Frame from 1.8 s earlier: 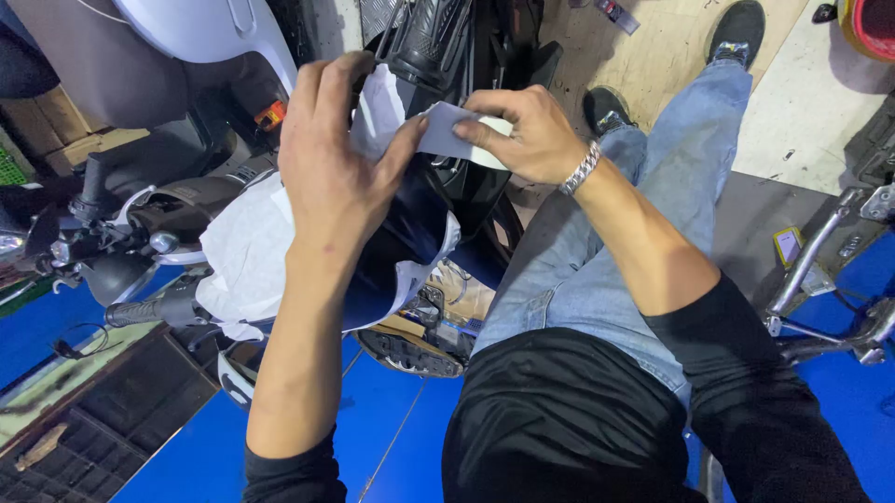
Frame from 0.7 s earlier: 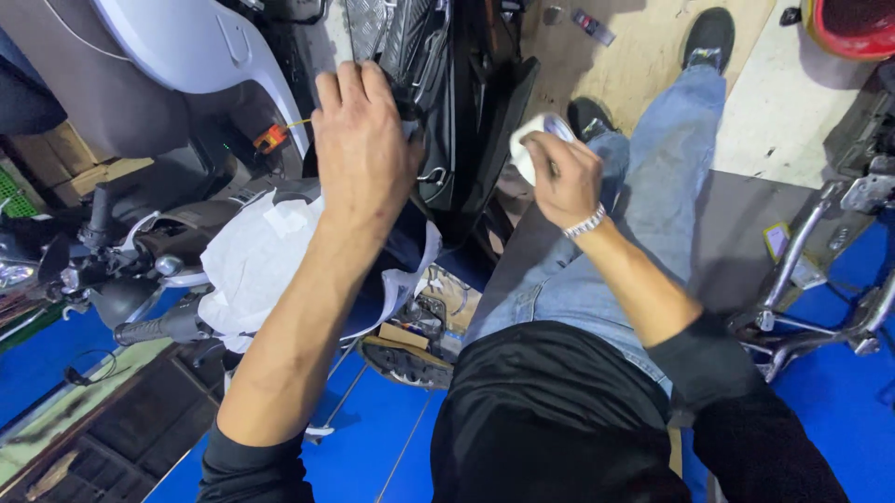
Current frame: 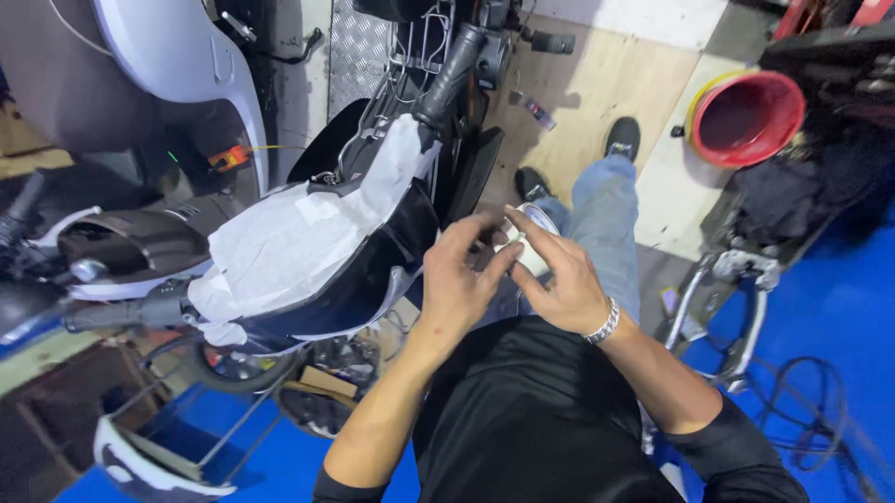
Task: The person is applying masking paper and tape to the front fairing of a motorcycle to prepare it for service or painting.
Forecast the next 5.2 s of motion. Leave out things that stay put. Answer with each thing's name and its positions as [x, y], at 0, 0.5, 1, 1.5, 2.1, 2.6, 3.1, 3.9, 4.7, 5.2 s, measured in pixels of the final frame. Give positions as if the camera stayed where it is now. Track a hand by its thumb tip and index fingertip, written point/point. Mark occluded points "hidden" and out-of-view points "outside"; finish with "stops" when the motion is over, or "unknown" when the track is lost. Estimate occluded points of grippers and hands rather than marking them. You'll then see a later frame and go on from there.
wide masking tape roll: [527, 240] [532, 202] outside outside stops
narrow masking tape roll: hidden hidden hidden outside outside [475, 33] outside [380, 68] [390, 60] [379, 73]
short strip of masking tape: hidden hidden hidden hidden hidden [467, 105] [445, 133] [423, 112] stops
left hand: [524, 252]/[503, 226] [420, 174]/[392, 161] [396, 87]/[365, 77] [423, 61]/[405, 54] outside [424, 119]/[425, 124] [448, 158]/[448, 165] [437, 124]/[441, 125] [434, 124]/[426, 137] [445, 111]/[442, 132]
right hand: [510, 263]/[509, 214] [507, 210]/[508, 147] outside outside [484, 7]/outside [506, 79]/[507, 89] [496, 86]/outside [409, 99]/[364, 89] [416, 90]/[377, 79] [408, 100]/[368, 94]

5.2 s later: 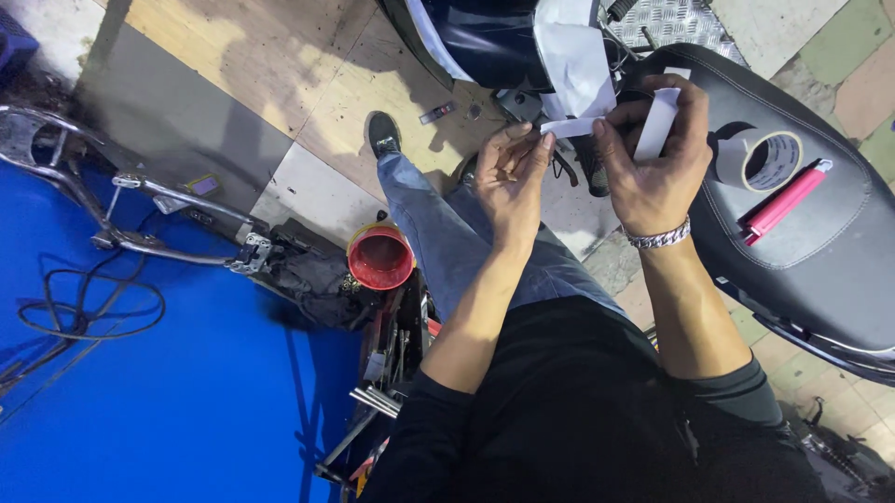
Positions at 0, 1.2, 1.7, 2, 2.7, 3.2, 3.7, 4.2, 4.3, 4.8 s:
narrow masking tape roll: [661, 116] [690, 110] [663, 99] [652, 94] [667, 90] [656, 109] [620, 153] [616, 126] stops
short strip of masking tape: [571, 127] [582, 123] [574, 115] [569, 119] [573, 110] [547, 107] [555, 158] [558, 129] [559, 128] [567, 118]
left hand: [549, 148]/[529, 129] [546, 135]/[526, 116] [550, 114]/[551, 104] [543, 115]/[549, 110] [572, 112]/[570, 105] [542, 129]/[542, 108] [542, 174]/[548, 152] [556, 148]/[539, 122] [556, 139]/[541, 119] [565, 131]/[546, 125]
right hand: [598, 125]/[653, 81] [612, 101]/[703, 61] [569, 124]/[662, 56] [557, 131]/[652, 49] [571, 115]/[660, 49] [586, 142]/[657, 63] [555, 160]/[601, 114] [581, 133]/[603, 87] [580, 135]/[598, 85] [576, 135]/[596, 85]

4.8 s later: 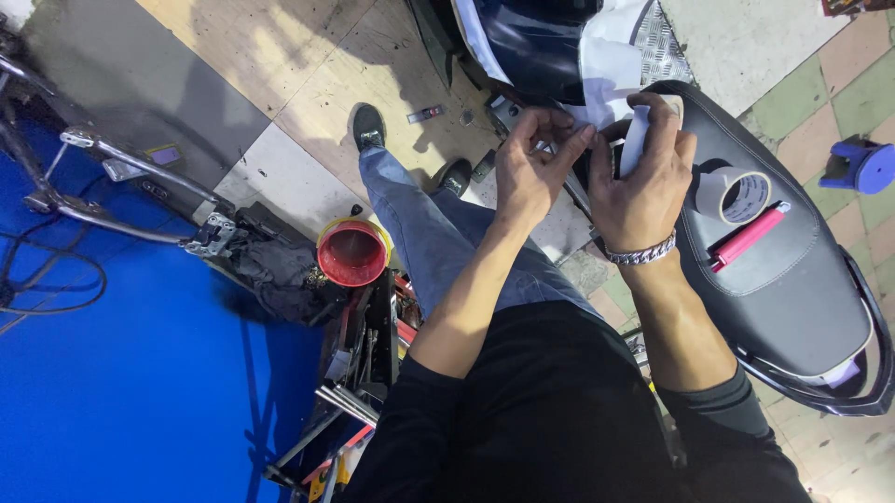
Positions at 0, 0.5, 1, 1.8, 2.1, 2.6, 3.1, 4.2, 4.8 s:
wide masking tape roll: [736, 196] [736, 196] [736, 196] [736, 196] [736, 196] [736, 196] [736, 196] [736, 196] [694, 205]
narrow masking tape roll: [643, 136] [693, 162] [671, 40] [767, 52] [754, 35] [719, 35] [695, 44] outside [887, 315]
short strip of masking tape: [596, 124] [597, 105] hidden hidden hidden hidden hidden hidden hidden
left hand: [588, 138]/[569, 129] [596, 110]/[564, 106] [595, 142]/[563, 136] [577, 131]/[551, 134] [573, 131]/[552, 141] [519, 95]/[501, 107] [477, 101]/[465, 111] [657, 261]/[638, 235] [733, 219]/[746, 213]
right hand: [604, 142]/[639, 94] [635, 150]/[695, 115] [583, 71]/[664, 10] [623, 96]/[761, 11] [626, 68]/outside [620, 53]/outside [639, 76]/[690, 24] outside [806, 284]/outside

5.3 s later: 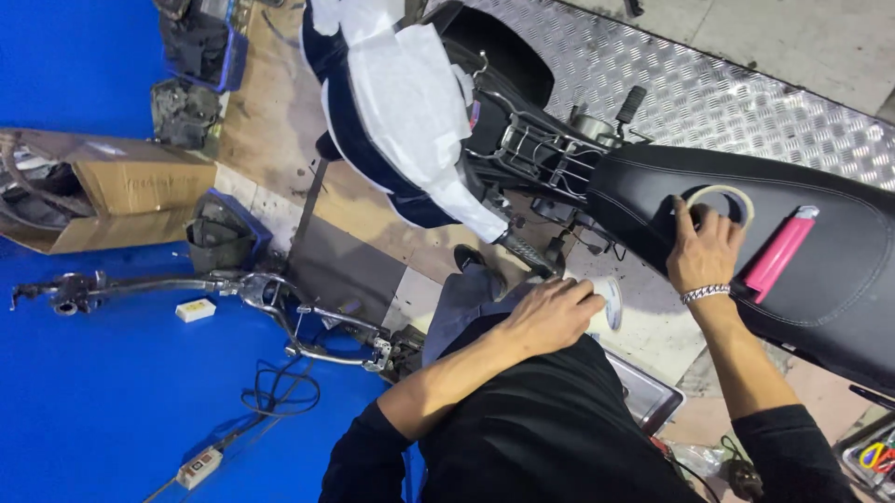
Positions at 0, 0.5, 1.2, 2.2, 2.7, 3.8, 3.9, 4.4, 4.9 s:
wide masking tape roll: [601, 303] [472, 298] [352, 247] [442, 98] [460, 15] [456, 5] [455, 6] [457, 10] [475, 1]
narrow masking tape roll: [719, 212] [662, 205] stops
left hand: [585, 311]/[591, 303] [445, 294]/[445, 287] [270, 198]/[261, 189] [290, 30]/outside [334, 28]/[326, 35] [341, 25]/[328, 24] [342, 26]/[327, 23] [329, 31]/[322, 31] [332, 34]/[320, 29]
right hand: [685, 229]/[680, 194] [467, 342]/[469, 310] [340, 241]/[376, 209] [369, 90]/[400, 94] [391, 28]/[436, 9] [404, 24]/[443, 4] [405, 24]/[442, 6] [397, 26]/[436, 1] [408, 31]/[443, 14]

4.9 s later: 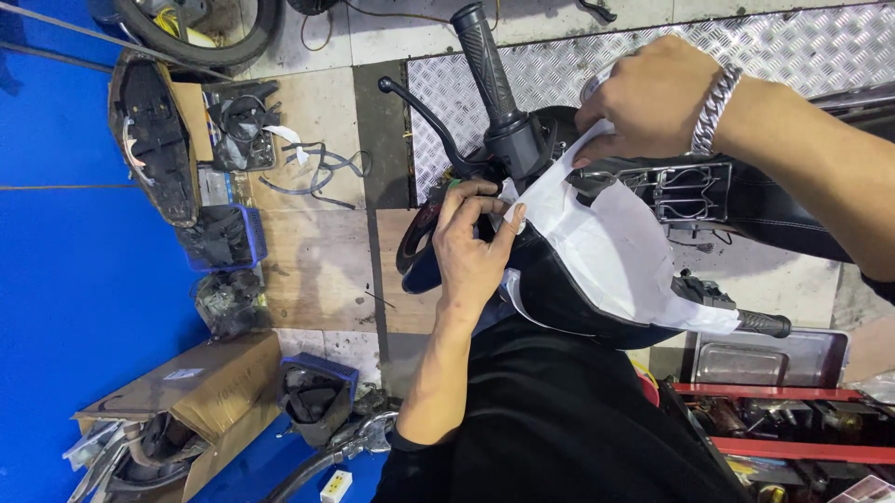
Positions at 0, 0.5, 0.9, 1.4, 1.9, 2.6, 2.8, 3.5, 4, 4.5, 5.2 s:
wide masking tape roll: [620, 98] [636, 80] [641, 87] [636, 79] [633, 76] [626, 97] [644, 116] [715, 136] [681, 151] [678, 172] [682, 200]
left hand: [523, 212]/[504, 213] [515, 218]/[503, 215] [510, 216]/[504, 215] [515, 212]/[502, 210] [566, 180]/[561, 153] [573, 147]/[575, 149] [569, 143]/[573, 143] [568, 153]/[510, 75] [555, 195]/[498, 126] [522, 177]/[478, 137] [519, 177]/[465, 142]
right hand: [579, 164]/[598, 128] [602, 144]/[604, 127] [605, 149]/[610, 136] [601, 142]/[607, 127] [579, 154]/[609, 125] [593, 151]/[578, 139] [619, 176]/[588, 161] [659, 152]/[654, 142] [650, 156]/[645, 149] [661, 170]/[646, 163] [674, 195]/[668, 188]

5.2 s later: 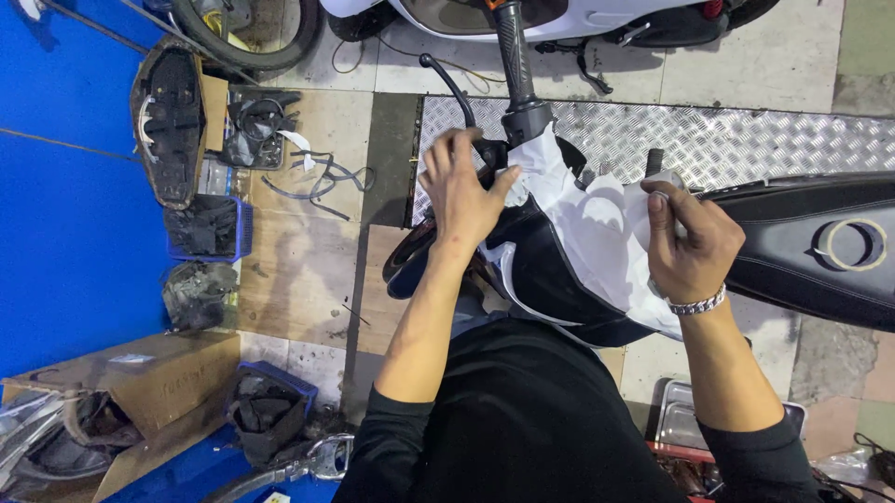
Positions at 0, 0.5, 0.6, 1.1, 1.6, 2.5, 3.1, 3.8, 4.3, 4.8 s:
wide masking tape roll: [660, 198] [655, 209] [661, 209] [581, 312] [471, 306] [322, 261] [260, 213] [362, 131] [360, 124] [367, 124]
left hand: [522, 172]/[480, 134] [538, 182]/[477, 110] [536, 189]/[474, 111] [570, 333]/[548, 279] [448, 295]/[442, 280] [304, 184]/[298, 187] [274, 144]/[268, 137] [414, 89]/[418, 68] [424, 100]/[430, 83] [420, 104]/[424, 86]
right hand: [654, 193]/[650, 187] [650, 203]/[645, 194] [657, 205]/[653, 194] [558, 347]/[570, 283] [445, 338]/[490, 257] [320, 258]/[336, 239] [293, 214]/[302, 215] [398, 139]/[395, 130] [396, 132]/[374, 134] [401, 137]/[385, 132]

